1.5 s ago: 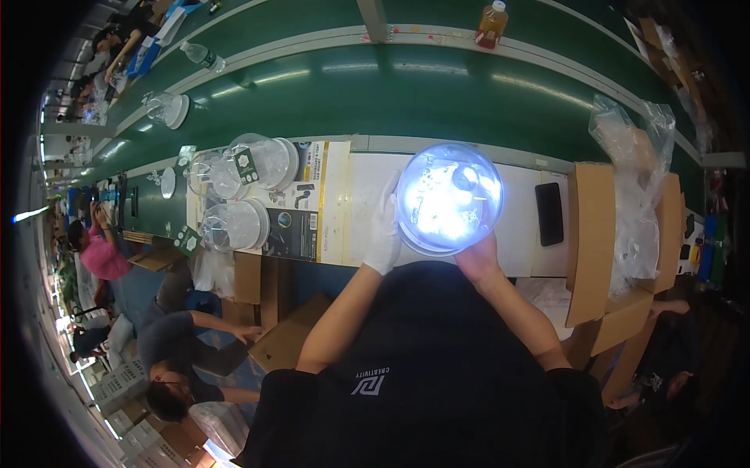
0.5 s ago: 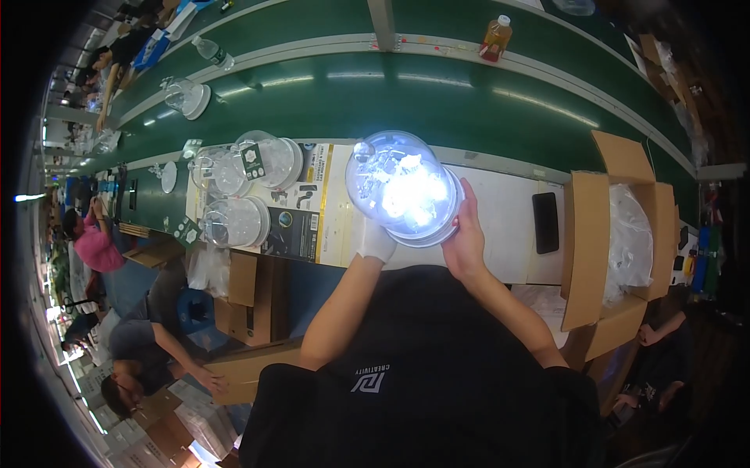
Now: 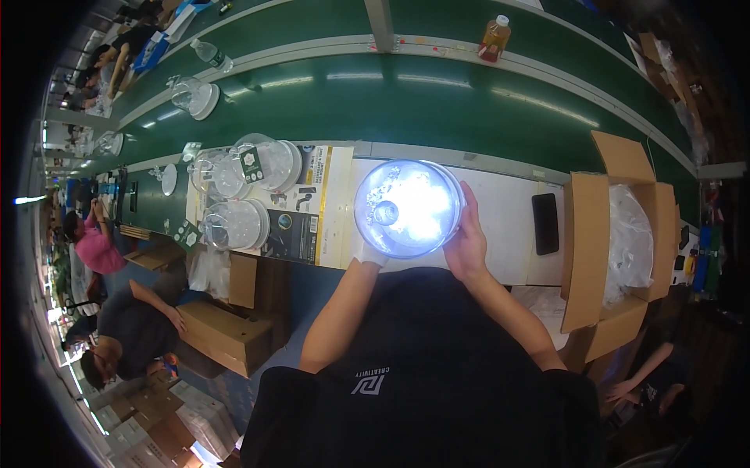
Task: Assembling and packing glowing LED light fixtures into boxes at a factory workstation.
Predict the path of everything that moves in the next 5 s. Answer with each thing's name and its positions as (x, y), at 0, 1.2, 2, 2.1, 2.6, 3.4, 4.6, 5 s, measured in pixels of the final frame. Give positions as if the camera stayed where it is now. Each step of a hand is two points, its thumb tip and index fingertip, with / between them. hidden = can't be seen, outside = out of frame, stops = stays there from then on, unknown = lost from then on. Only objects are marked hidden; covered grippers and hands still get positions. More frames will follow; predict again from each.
clear dome LED lamp without tag: (409, 208) (418, 226) (418, 228) (410, 227) (409, 211) (417, 208) (449, 229) (462, 223)
left hand: (375, 195)/(393, 184) (373, 194)/(401, 194) (376, 197)/(404, 197) (374, 200)/(401, 200) (379, 205)/(387, 196) (393, 163)/(400, 155) (450, 245)/(457, 217) (444, 250)/(439, 205)
right hand: (468, 204)/(460, 182) (468, 206)/(455, 186) (470, 206)/(457, 186) (467, 206)/(454, 186) (460, 209)/(449, 193) (465, 214)/(461, 200) (483, 229)/(481, 217) (517, 239)/(517, 227)

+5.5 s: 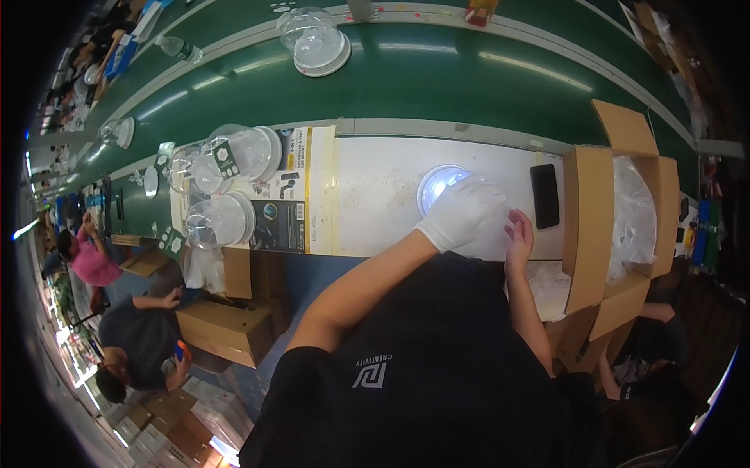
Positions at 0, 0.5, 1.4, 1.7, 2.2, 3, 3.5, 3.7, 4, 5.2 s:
clear dome LED lamp without tag: (451, 195) (439, 183) (414, 184) (416, 204) (434, 219) (444, 204) (385, 234) (364, 232) (324, 228) (110, 227)
clear dome LED lamp with green tag: (315, 43) (315, 43) (315, 43) (315, 43) (315, 43) (315, 43) (315, 43) (483, 48) (352, 88) (300, 173)
left hand: (494, 219)/(503, 196) (422, 170)/(422, 145) (363, 175)/(365, 152) (377, 203)/(376, 178) (418, 236)/(419, 206) (439, 224)/(443, 206) (373, 251)/(364, 243) (345, 247)/(335, 239) (312, 243)/(308, 237) (86, 245)/(92, 248)
right hand: (520, 220)/(515, 210) (519, 225)/(512, 217) (475, 197)/(463, 184) (469, 207)/(457, 203) (473, 226)/(465, 223) (499, 108)/(501, 101) (478, 15)/(482, 7) (496, 22)/(500, 13) (498, 41)/(501, 33) (363, 173)/(357, 160)

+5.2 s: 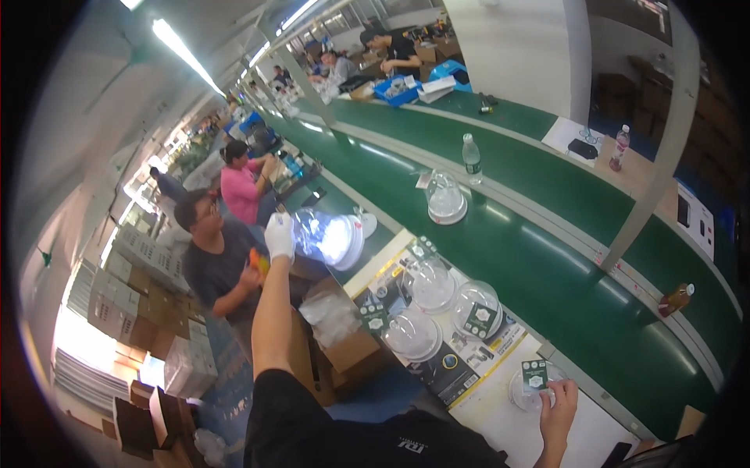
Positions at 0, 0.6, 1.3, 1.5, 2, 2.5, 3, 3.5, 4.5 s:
clear dome LED lamp without tag: (326, 238) (327, 239) (358, 270) (347, 256) (323, 234) (331, 228) stops
clear dome LED lamp with green tag: (537, 387) (519, 379) (527, 382) (536, 386) (541, 392) (536, 385) (544, 390) stops
clear dome LED lamp with green tag: (445, 198) (445, 198) (445, 198) (445, 198) (445, 198) (445, 198) (518, 246) (534, 257) (570, 291)
left hand: (287, 213)/(287, 221) (316, 221)/(312, 223) (349, 254)/(349, 250) (332, 238)/(331, 234) (315, 216)/(313, 216) (333, 193)/(326, 185) (511, 223)/(524, 210) (546, 226)/(538, 230) (576, 271)/(578, 268)
right hand: (545, 399)/(551, 390) (564, 401)/(565, 400) (566, 416)/(583, 392) (569, 419)/(589, 397) (570, 409)/(588, 409) (558, 412)/(576, 395) (553, 448)/(563, 441) outside outside

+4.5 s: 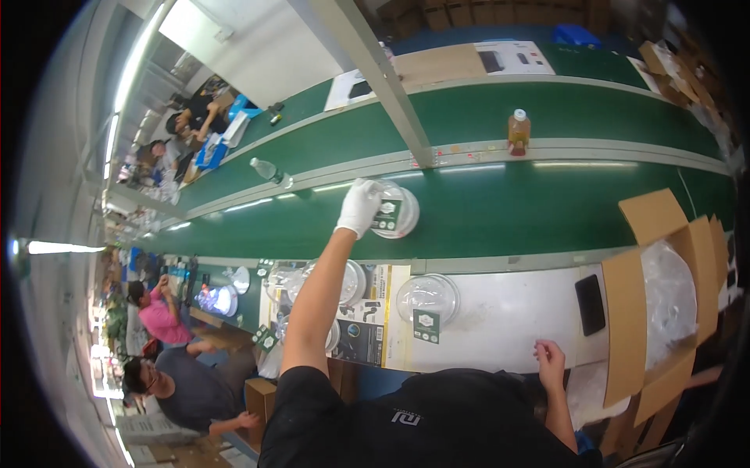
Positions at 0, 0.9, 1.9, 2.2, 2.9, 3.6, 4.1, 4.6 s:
clear dome LED lamp with green tag: (390, 211) (534, 326) (533, 348) (518, 300) (523, 310) (515, 341) (504, 308) (516, 320)
left hand: (380, 193)/(382, 190) (522, 313)/(524, 302) (509, 375)/(522, 323) (486, 368)/(492, 345) (523, 397)/(528, 392) (537, 364)/(539, 333) (532, 277)/(521, 270) (469, 328)/(485, 304)
right hand: (537, 348)/(535, 345) (554, 347)/(558, 331) (526, 257)/(496, 250) (570, 313)/(548, 288) (566, 355)/(546, 341) (561, 315)/(549, 301) (556, 293)/(529, 284) (572, 329)/(553, 308)

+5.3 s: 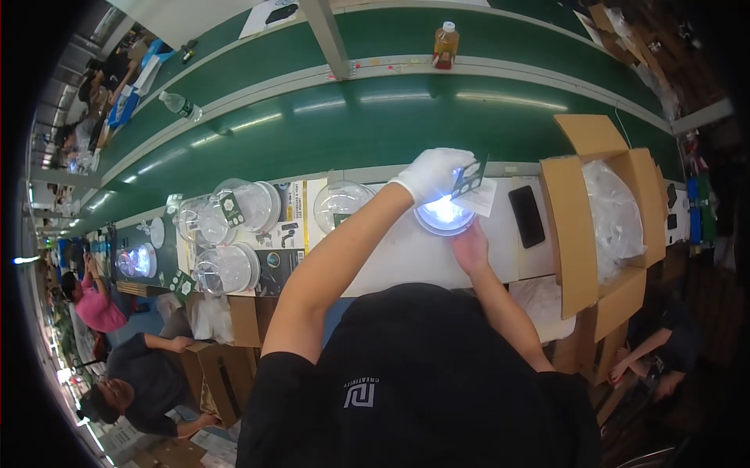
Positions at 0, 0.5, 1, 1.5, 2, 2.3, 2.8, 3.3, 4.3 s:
clear dome LED lamp with green tag: (342, 207) (342, 207) (342, 207) (342, 207) (349, 205) (352, 207) (321, 214) (311, 219) (355, 264)
left hand: (464, 178)/(473, 172) (470, 216)/(479, 195) (486, 208)/(470, 172) (420, 274)/(425, 242) (364, 204)/(360, 187) (354, 204)/(343, 182) (271, 225)/(271, 213) (245, 242)/(262, 221) (316, 223)/(347, 211)
right hand: (480, 214)/(463, 204) (495, 244)/(474, 254) (529, 257)/(508, 259) (487, 260)/(476, 268) (388, 256)/(394, 224) (373, 247)/(390, 212) (358, 230)/(366, 190) (360, 244)/(365, 191) (395, 212)/(362, 224)

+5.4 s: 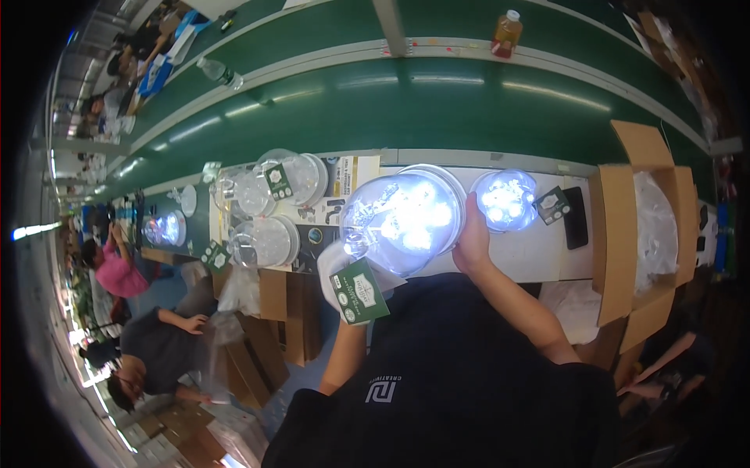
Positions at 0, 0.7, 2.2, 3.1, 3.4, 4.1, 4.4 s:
clear dome LED lamp with green tag: (405, 220) (396, 220) (408, 208) (396, 209) (413, 201) (373, 174) (371, 166)
clear dome LED lamp with green tag: (506, 199) (506, 199) (506, 199) (506, 199) (507, 201) (498, 192) (478, 173)
left hand: (376, 278)/(373, 256) (433, 233)/(430, 200) (381, 195)/(366, 177) (412, 188)/(413, 178) (411, 192)/(388, 187) (372, 157)/(362, 160) (374, 146)/(366, 145)
right hand: (474, 193)/(448, 191) (464, 197)/(442, 196) (445, 179)/(425, 189) (510, 226)/(501, 220) (538, 205)/(547, 186) (518, 184)/(518, 170) (504, 170)/(503, 156)

